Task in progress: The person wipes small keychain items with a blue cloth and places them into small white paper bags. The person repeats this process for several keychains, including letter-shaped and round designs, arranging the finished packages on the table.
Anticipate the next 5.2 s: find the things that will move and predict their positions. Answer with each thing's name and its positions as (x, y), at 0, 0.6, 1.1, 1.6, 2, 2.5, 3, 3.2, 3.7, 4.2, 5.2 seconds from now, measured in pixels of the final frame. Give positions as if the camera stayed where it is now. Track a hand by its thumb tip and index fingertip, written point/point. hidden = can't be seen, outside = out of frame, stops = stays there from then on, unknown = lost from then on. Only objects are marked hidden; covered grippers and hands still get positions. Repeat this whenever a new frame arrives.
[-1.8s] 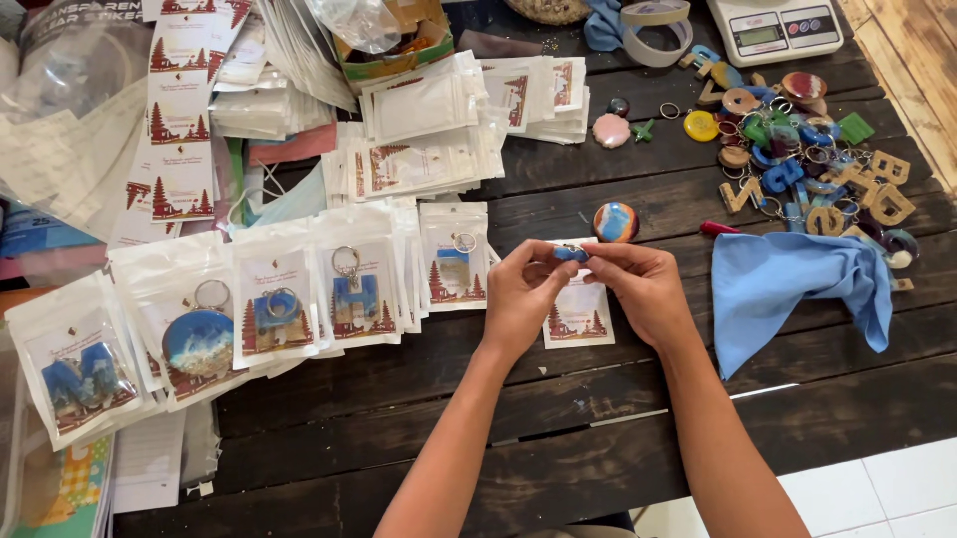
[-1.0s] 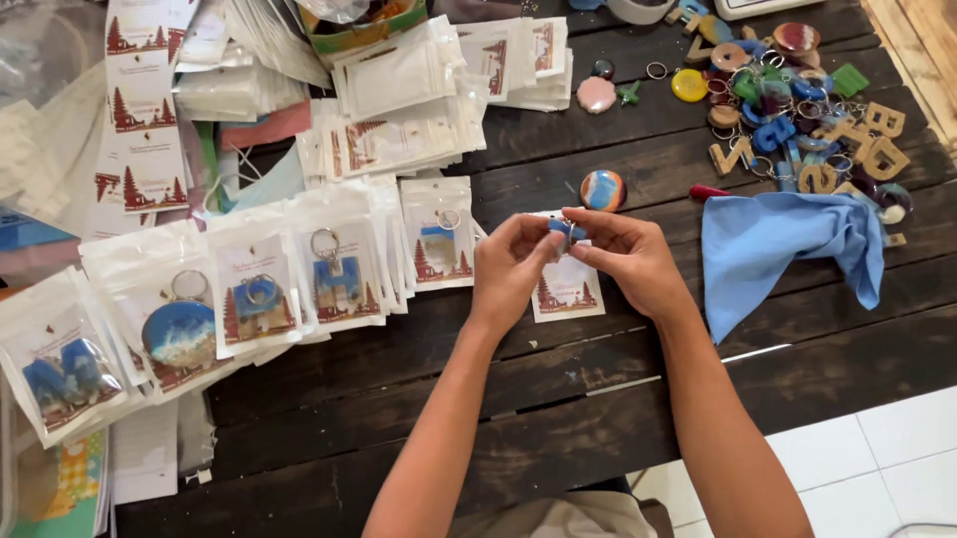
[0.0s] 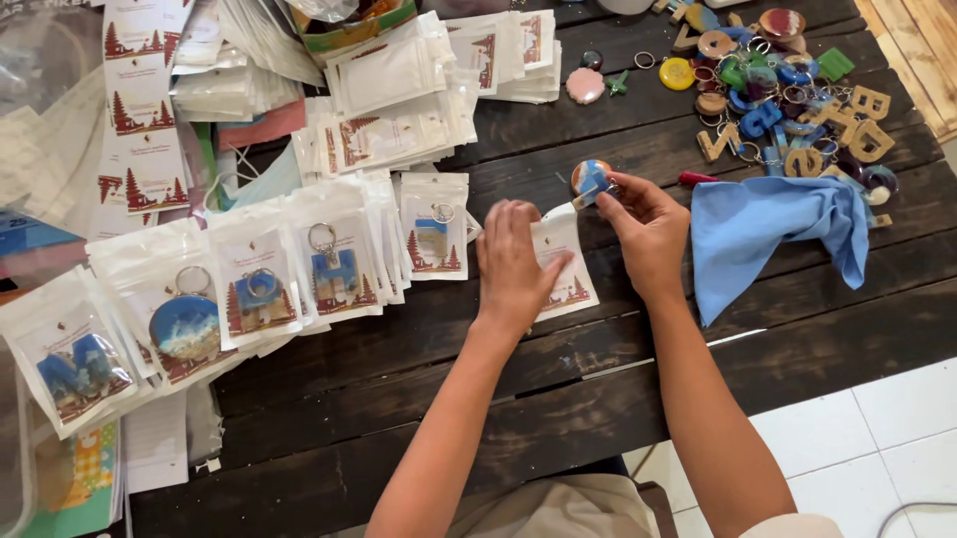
blue letter T keychain: (591, 187) (589, 191) (590, 192) (592, 197) (595, 215) (525, 273) (530, 321) (535, 342) (534, 344) (533, 337) (537, 362)
small white printed pouch: (558, 266) (527, 254) (532, 269) (514, 281) (517, 333) (520, 360) (525, 373) (527, 377) (533, 373) (532, 371) (534, 384)
left hand: (571, 262)/(534, 220) (499, 211)/(498, 207) (480, 224)/(527, 192) (471, 218)/(520, 195) (476, 264)/(505, 236) (482, 286)/(516, 268) (496, 294)/(529, 275) (501, 296)/(535, 275) (504, 286)/(547, 278) (507, 294)/(556, 285) (483, 284)/(568, 315)
right hand: (598, 195)/(609, 173) (602, 193)/(610, 174) (604, 195)/(612, 175) (608, 200)/(616, 183) (609, 219)/(611, 202) (533, 272)/(539, 247) (543, 319)/(539, 296) (546, 332)/(541, 324) (544, 338)/(530, 337) (535, 322)/(533, 318) (540, 309)/(549, 337)

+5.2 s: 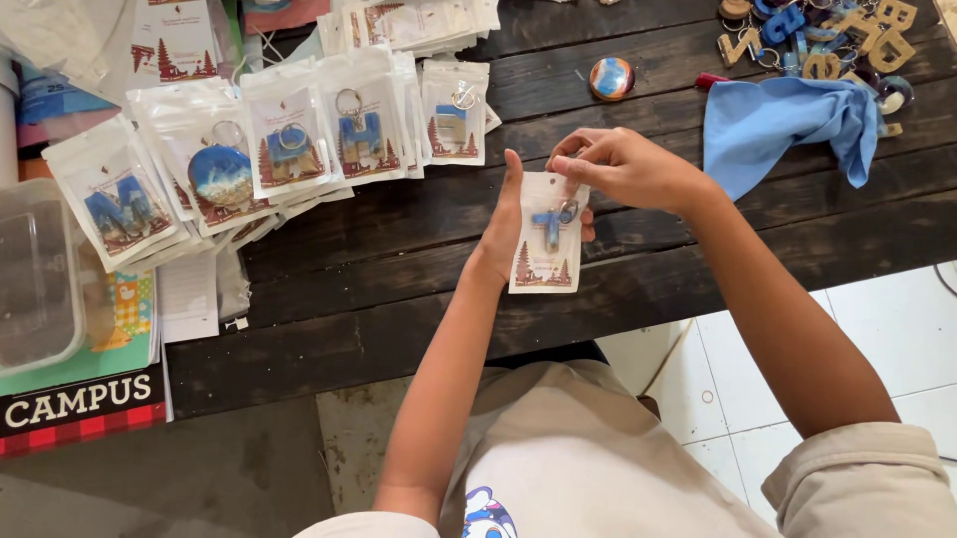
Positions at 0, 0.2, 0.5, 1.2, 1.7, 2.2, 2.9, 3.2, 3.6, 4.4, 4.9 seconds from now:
blue letter T keychain: (550, 226) (551, 232) (548, 246) (549, 261) (549, 260) (551, 244) (551, 196) (552, 192) (551, 195) (545, 188) (578, 91)
small white printed pouch: (547, 233) (548, 235) (548, 238) (548, 245) (548, 241) (547, 226) (549, 177) (553, 175) (552, 177) (542, 168) (579, 66)
left hand: (502, 151)/(583, 181) (513, 155)/(581, 193) (516, 155)/(587, 198) (523, 168)/(587, 213) (519, 164)/(584, 207) (534, 155)/(578, 175) (552, 130)/(551, 132) (548, 138)/(550, 131) (525, 137)/(545, 141) (501, 120)/(525, 120) (587, 219)/(597, 233)
right hand: (557, 168)/(563, 201) (558, 174)/(571, 209) (547, 184)/(570, 233) (547, 210)/(566, 249) (539, 198)/(545, 245) (552, 174)/(540, 201) (564, 146)/(564, 152) (555, 138)/(562, 142) (571, 136)/(568, 149) (570, 175)/(572, 170) (608, 79)/(606, 86)

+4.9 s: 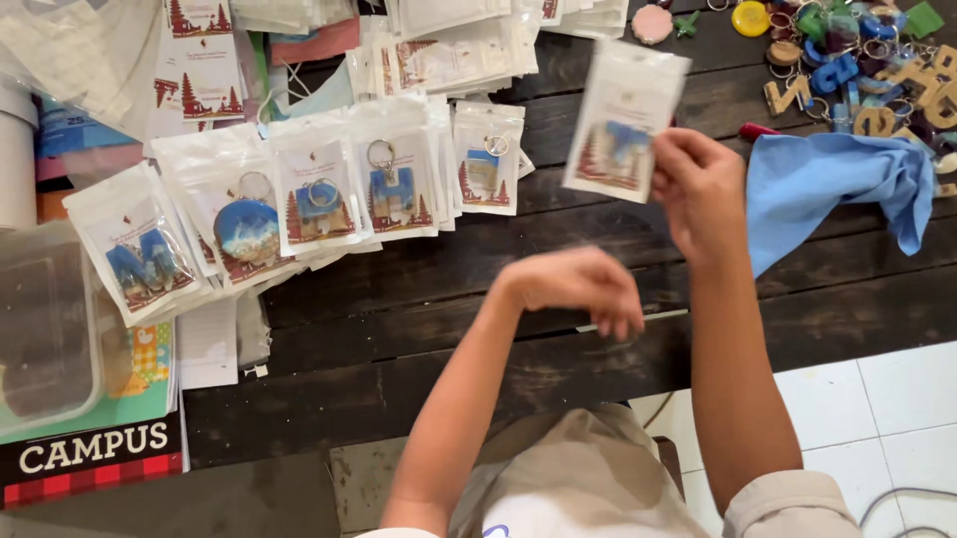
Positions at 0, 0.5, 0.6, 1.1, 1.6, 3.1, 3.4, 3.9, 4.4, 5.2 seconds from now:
blue letter T keychain: (622, 145) (492, 176) (492, 176) (484, 178) stops
small white printed pouch: (625, 121) (490, 158) stops
small white printed pouch: (452, 57) (452, 57) (452, 57) (452, 57) (471, 55) (628, 280) stops
round blue and orange resin piece: (651, 125) (651, 125) (651, 125) (651, 125) (651, 125) (651, 125) (652, 127) (596, 186) (588, 180) hidden
blue cloth: (822, 182) (822, 182) (822, 182) (822, 182) (822, 182) (822, 182) (822, 182) (822, 182) (832, 184) (658, 173)
left hand: (628, 286)/(638, 300) (634, 328)/(640, 338) (635, 324)/(641, 336) (639, 313)/(644, 325) (635, 314)/(638, 329) (591, 210)/(582, 162) (585, 199)/(577, 159) (573, 179)/(604, 191) (575, 184)/(590, 165) (566, 183)/(580, 165)
right hand: (656, 136)/(653, 142) (521, 159)/(523, 162) (520, 162)/(522, 167) (540, 107)/(543, 141) (530, 58)/(528, 78) (666, 138)/(687, 92) (637, 151)/(674, 85) (582, 219)/(627, 138) (713, 216)/(764, 178) (577, 208)/(578, 165)

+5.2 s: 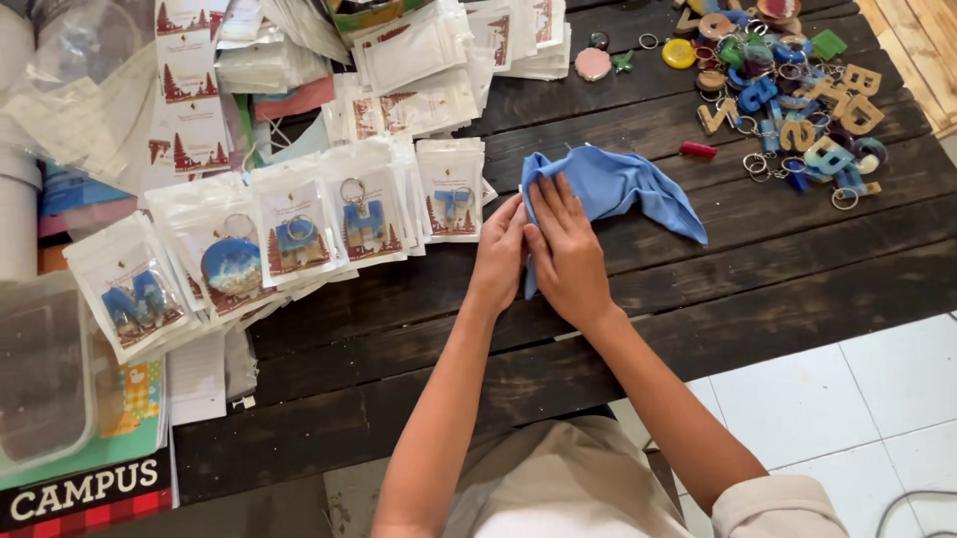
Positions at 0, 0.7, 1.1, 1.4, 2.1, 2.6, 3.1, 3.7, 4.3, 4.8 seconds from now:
small white printed pouch: (534, 249) (534, 249) (534, 249) (534, 249) (534, 249) (534, 249) (534, 249) (534, 249) (534, 249) (579, 211)
round blue and orange resin piece: hidden hidden (525, 194) (534, 198) (527, 194) (521, 187) (521, 200) (521, 196) (538, 206) (558, 194)
blue cloth: (601, 185) (605, 182) (595, 182) (608, 176) (605, 174) (604, 173) (678, 157) (702, 150) (710, 160) (710, 160)
left hand: (524, 202)/(536, 185) (531, 206)/(544, 187) (517, 203)/(532, 184) (526, 204)/(538, 185) (517, 201)/(528, 178) (507, 196)/(517, 175) (529, 203)/(517, 185) (534, 201)/(520, 186) (520, 198)/(535, 182) (567, 235)/(516, 186)
right hand: (531, 221)/(528, 183) (543, 221)/(533, 186) (543, 238)/(528, 207) (550, 220)/(540, 187) (544, 213)/(534, 183) (542, 220)/(528, 192) (688, 164)/(684, 149) (741, 149)/(746, 127) (543, 208)/(546, 201) (579, 187)/(568, 184)

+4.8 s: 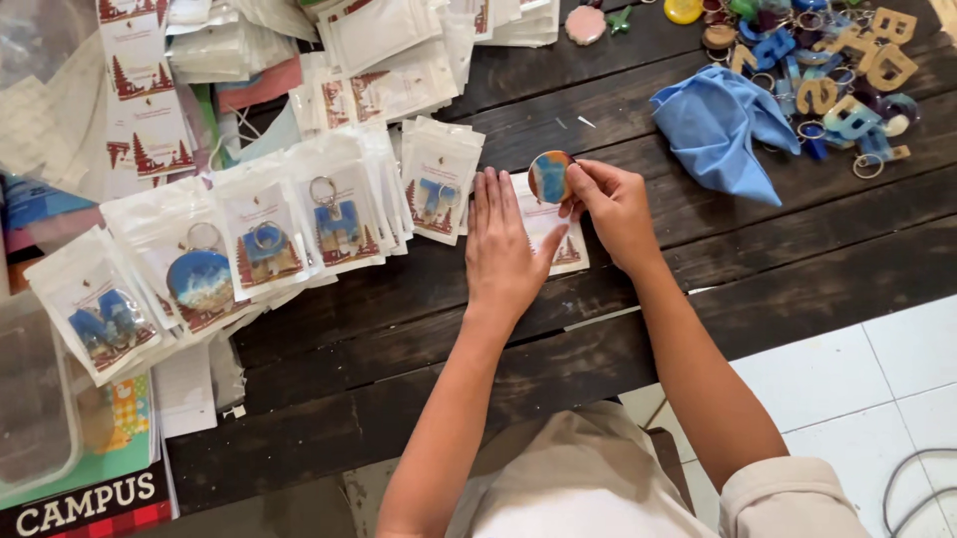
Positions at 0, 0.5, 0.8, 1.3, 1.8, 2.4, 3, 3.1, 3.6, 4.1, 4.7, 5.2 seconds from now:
small white printed pouch: (553, 227) (534, 247) (520, 272) (530, 282) (533, 278) (553, 287) (524, 312) (524, 307) (538, 329) (514, 281) (498, 322) (492, 329)
round blue and orange resin piece: (552, 176) (565, 170) (571, 170) (571, 171) (567, 172) (567, 173) (573, 171) (573, 172) (594, 161) (589, 162) (575, 171) (574, 170)
left hand: (560, 224)/(503, 174) (542, 236)/(514, 166) (529, 233)/(506, 163) (546, 228)/(511, 175) (533, 236)/(513, 173) (564, 251)/(534, 227) (543, 242)/(530, 222) (540, 237)/(533, 217) (486, 208)/(501, 198) (511, 218)/(509, 204) (452, 218)/(523, 184) (467, 214)/(530, 204)
right hand: (573, 170)/(561, 166) (598, 160)/(573, 177) (603, 159)/(581, 183) (604, 160)/(583, 183) (602, 159)/(582, 185) (600, 161)/(581, 187) (604, 159)/(586, 184) (607, 158)/(589, 183) (624, 152)/(605, 174) (620, 152)/(601, 172) (607, 156)/(588, 181) (605, 156)/(589, 183)

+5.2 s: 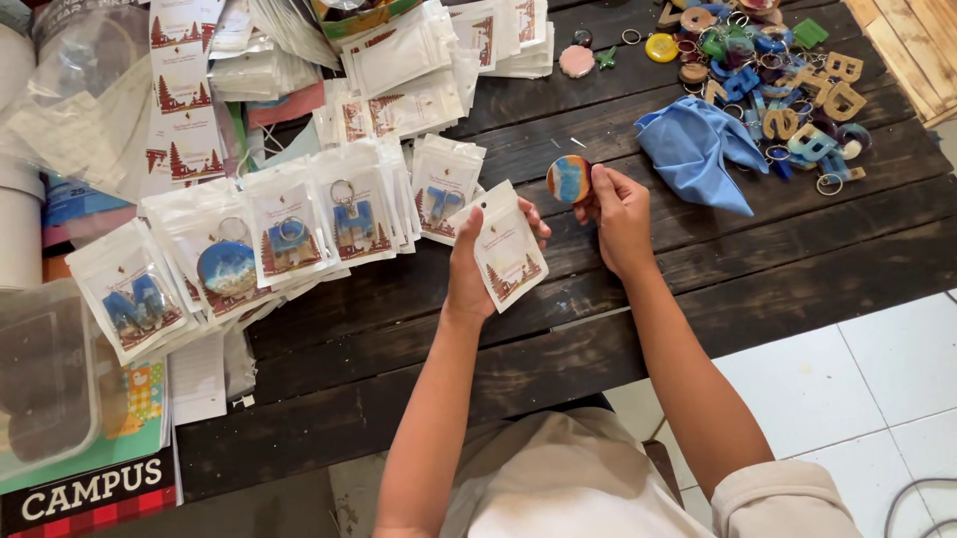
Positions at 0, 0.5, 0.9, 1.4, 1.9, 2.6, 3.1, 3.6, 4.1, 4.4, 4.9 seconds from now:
small white printed pouch: (501, 245) (511, 251) (506, 239) (522, 249) (523, 264) (524, 283) (525, 285) (523, 284) (522, 286) (523, 281) (523, 290)
round blue and orange resin piece: (568, 178) (569, 178) (569, 177) (571, 177) (564, 173) (548, 218) (547, 240) (546, 248) (540, 257) (540, 254) (532, 284)
left hand: (472, 209)/(529, 204) (475, 206)/(537, 221) (452, 207)/(531, 186) (493, 224)/(546, 201) (490, 231)/(563, 231) (491, 253)/(580, 261) (499, 256)/(580, 247) (496, 260)/(577, 248) (494, 252)/(570, 250) (495, 226)/(578, 242) (517, 231)/(574, 266)
right hand: (596, 165)/(582, 189) (596, 165)/(581, 189) (596, 166)/(581, 188) (597, 167)/(582, 186) (605, 149)/(589, 158) (568, 186)/(553, 193) (557, 208)/(555, 221) (556, 223)/(555, 232) (545, 236)/(541, 245) (549, 229)/(546, 240) (545, 264)/(538, 268)

